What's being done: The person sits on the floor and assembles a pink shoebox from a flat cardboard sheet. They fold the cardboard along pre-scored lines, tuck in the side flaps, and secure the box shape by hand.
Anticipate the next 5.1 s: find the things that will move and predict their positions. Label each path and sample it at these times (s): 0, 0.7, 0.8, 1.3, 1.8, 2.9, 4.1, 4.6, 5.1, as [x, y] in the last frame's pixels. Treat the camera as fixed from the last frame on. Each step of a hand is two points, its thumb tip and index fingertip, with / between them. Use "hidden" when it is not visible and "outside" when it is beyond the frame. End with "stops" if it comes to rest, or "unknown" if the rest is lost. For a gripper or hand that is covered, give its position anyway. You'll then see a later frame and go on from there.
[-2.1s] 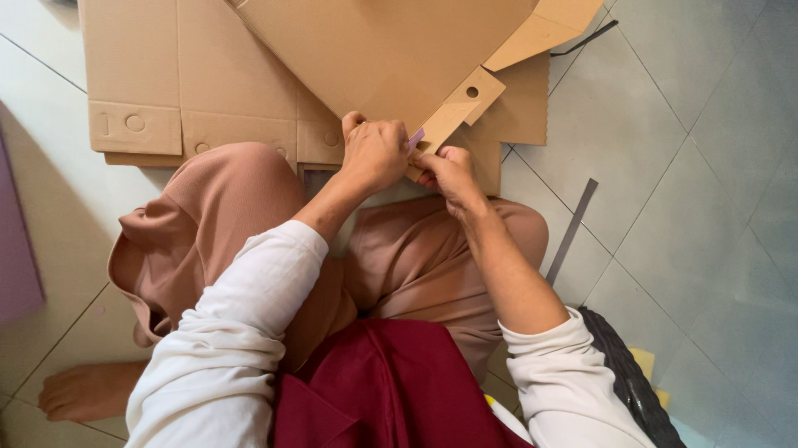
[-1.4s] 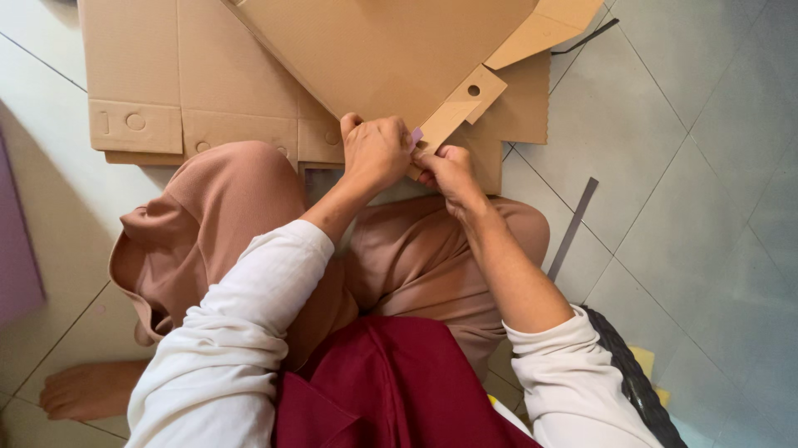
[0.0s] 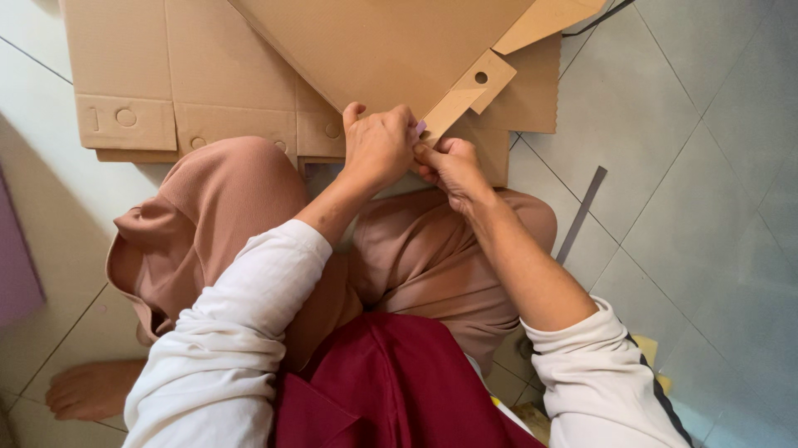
pink cardboard shoebox: [405, 50] [399, 37] [397, 32] [409, 29] [432, 25] [481, 18] outside outside outside
left hand: [416, 129]/[409, 130] [415, 145]/[410, 138] [408, 144]/[405, 137] [403, 142]/[397, 148] [406, 136]/[406, 126] [383, 126]/[384, 125] [393, 142]/[412, 139] [381, 132]/[402, 122] [382, 136]/[404, 126]
right hand: [416, 144]/[419, 153] [429, 111]/[429, 105] [416, 126]/[409, 121] [417, 145]/[414, 142] [413, 133]/[414, 128] [406, 127]/[404, 113] [456, 122]/[484, 103] [487, 102]/[498, 92] [465, 95]/[475, 81]

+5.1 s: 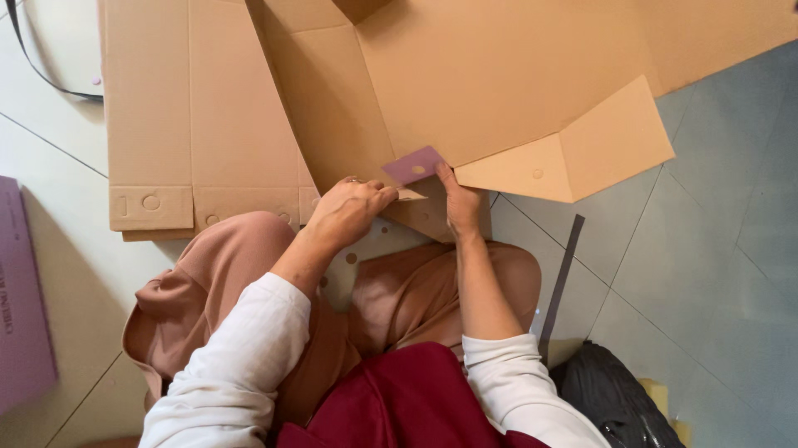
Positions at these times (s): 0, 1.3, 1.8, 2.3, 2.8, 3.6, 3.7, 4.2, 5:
pink cardboard shoebox: [474, 75] [447, 97] [424, 104] [416, 109] [406, 113] [394, 114] stops
left hand: [368, 205]/[387, 196] [410, 175]/[393, 176] [398, 174]/[393, 173] [393, 172]/[389, 174] [391, 171]/[387, 176] [387, 181]/[389, 179] [391, 180]/[388, 178] [387, 175]/[378, 180] [385, 180]/[386, 183]
right hand: [439, 167]/[447, 154] [414, 183]/[404, 180] [410, 187]/[405, 186] [409, 195]/[407, 195] [409, 199]/[408, 201] [407, 204]/[405, 203] [407, 203]/[406, 201] [401, 203]/[402, 204] [397, 201]/[395, 201]

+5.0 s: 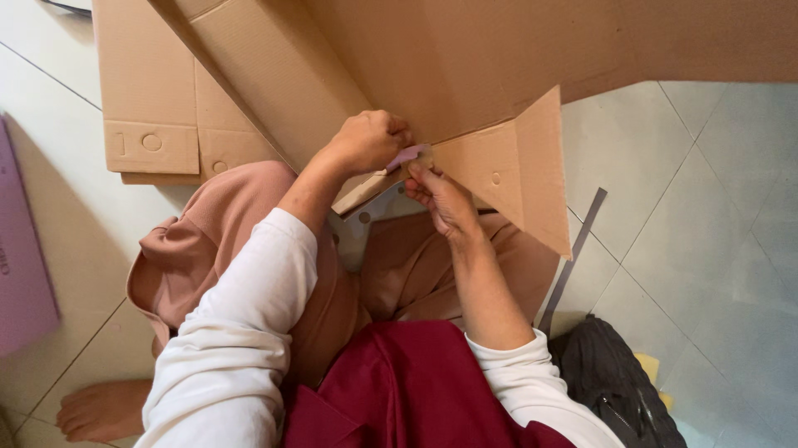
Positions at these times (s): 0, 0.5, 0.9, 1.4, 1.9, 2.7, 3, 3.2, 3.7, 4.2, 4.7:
pink cardboard shoebox: [418, 68] [421, 63] [459, 74] [492, 80] [496, 80] [480, 82] [478, 78] [464, 71] [456, 62] [467, 46] [461, 44]
left hand: [408, 141]/[407, 144] [415, 176]/[417, 142] [406, 173]/[411, 155] [421, 170]/[422, 170] [422, 168]/[429, 163] [402, 168]/[404, 175] [395, 162]/[398, 167] [383, 150]/[389, 150] [374, 140]/[388, 145] [386, 142]/[390, 142] [372, 144]/[377, 147]
right hand: [417, 165]/[414, 165] [425, 157]/[424, 169] [413, 203]/[421, 212] [436, 139]/[429, 128] [440, 148]/[422, 143] [412, 147]/[399, 142] [407, 145]/[399, 140] [403, 134]/[401, 130] [402, 125]/[402, 123] [406, 129]/[402, 126] [399, 138]/[398, 139]

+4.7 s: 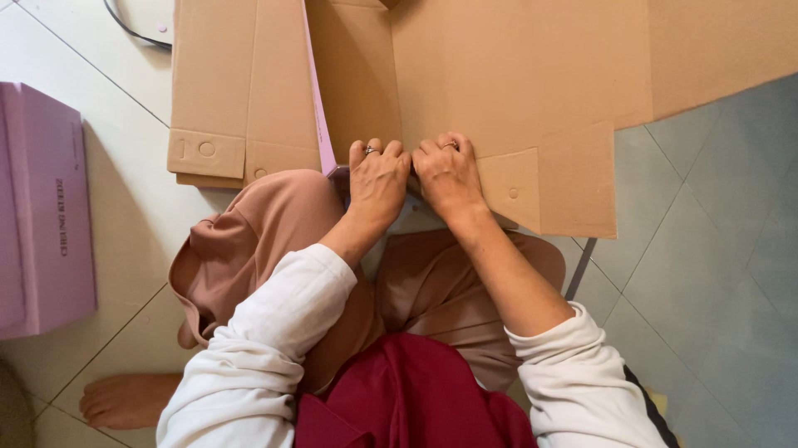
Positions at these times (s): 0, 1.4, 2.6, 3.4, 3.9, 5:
pink cardboard shoebox: [486, 81] [444, 36] [472, 82] [454, 157] [454, 157] [314, 75]
left hand: [399, 165]/[403, 169] [347, 109]/[333, 94] [365, 117]/[340, 96] outside unknown
right hand: [422, 162]/[421, 163] [477, 29]/outside [520, 127]/[505, 125] [282, 274]/[285, 197] [223, 392]/[250, 359] [327, 116]/[371, 35]

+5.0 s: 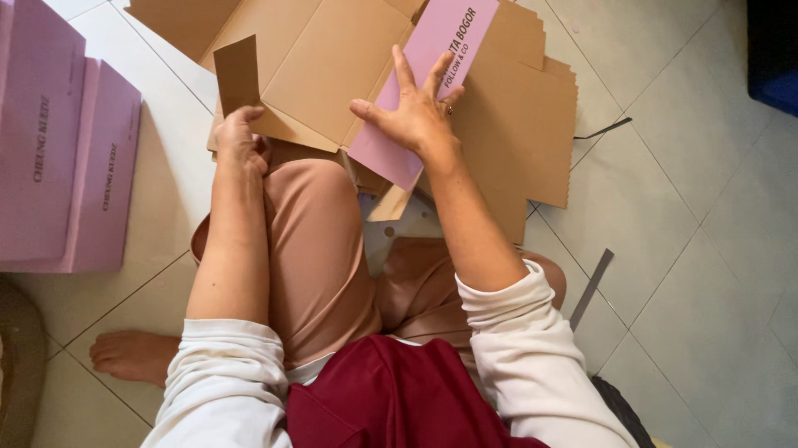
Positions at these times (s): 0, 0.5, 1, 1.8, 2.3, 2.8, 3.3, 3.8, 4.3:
pink cardboard shoebox: [349, 81] [432, 102] [493, 144] [503, 152] [488, 138] [487, 130] [468, 130] [433, 117] [463, 119]
left hand: [256, 103]/[224, 108] [342, 109]/[336, 60] [385, 196]/[419, 174] [414, 205]/[438, 179] [415, 192]/[425, 166] [424, 177]/[414, 169] [414, 179]/[393, 180] [433, 197]/[410, 194] [403, 177]/[393, 180]
right hand: [357, 112]/[403, 46] [474, 171]/[513, 112] [493, 205]/[499, 187] [517, 210]/[531, 158] [512, 229]/[519, 182] [494, 185]/[512, 199] [475, 206]/[478, 196] [445, 201]/[449, 200] [404, 207]/[408, 209]

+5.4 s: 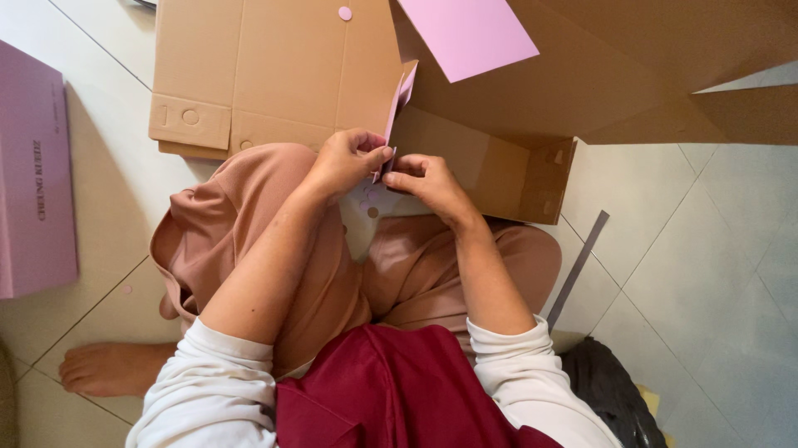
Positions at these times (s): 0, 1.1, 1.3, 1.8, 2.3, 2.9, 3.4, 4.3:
pink cardboard shoebox: [499, 112] [509, 115] [508, 115] [512, 113] [514, 111] [524, 110] [526, 111] [518, 115]
left hand: [387, 150]/[383, 146] [399, 155]/[398, 148] [395, 157]/[393, 146] [405, 170]/[398, 145] [402, 170]/[398, 142] [418, 172]/[416, 138] [427, 174]/[423, 137] [416, 180]/[410, 149]
right hand: [390, 178]/[384, 171] [412, 183]/[409, 177] [417, 182]/[413, 177] [423, 182]/[418, 180] [431, 182]/[426, 178] [446, 183]/[438, 175] [446, 184]/[436, 175] [434, 190]/[430, 184]

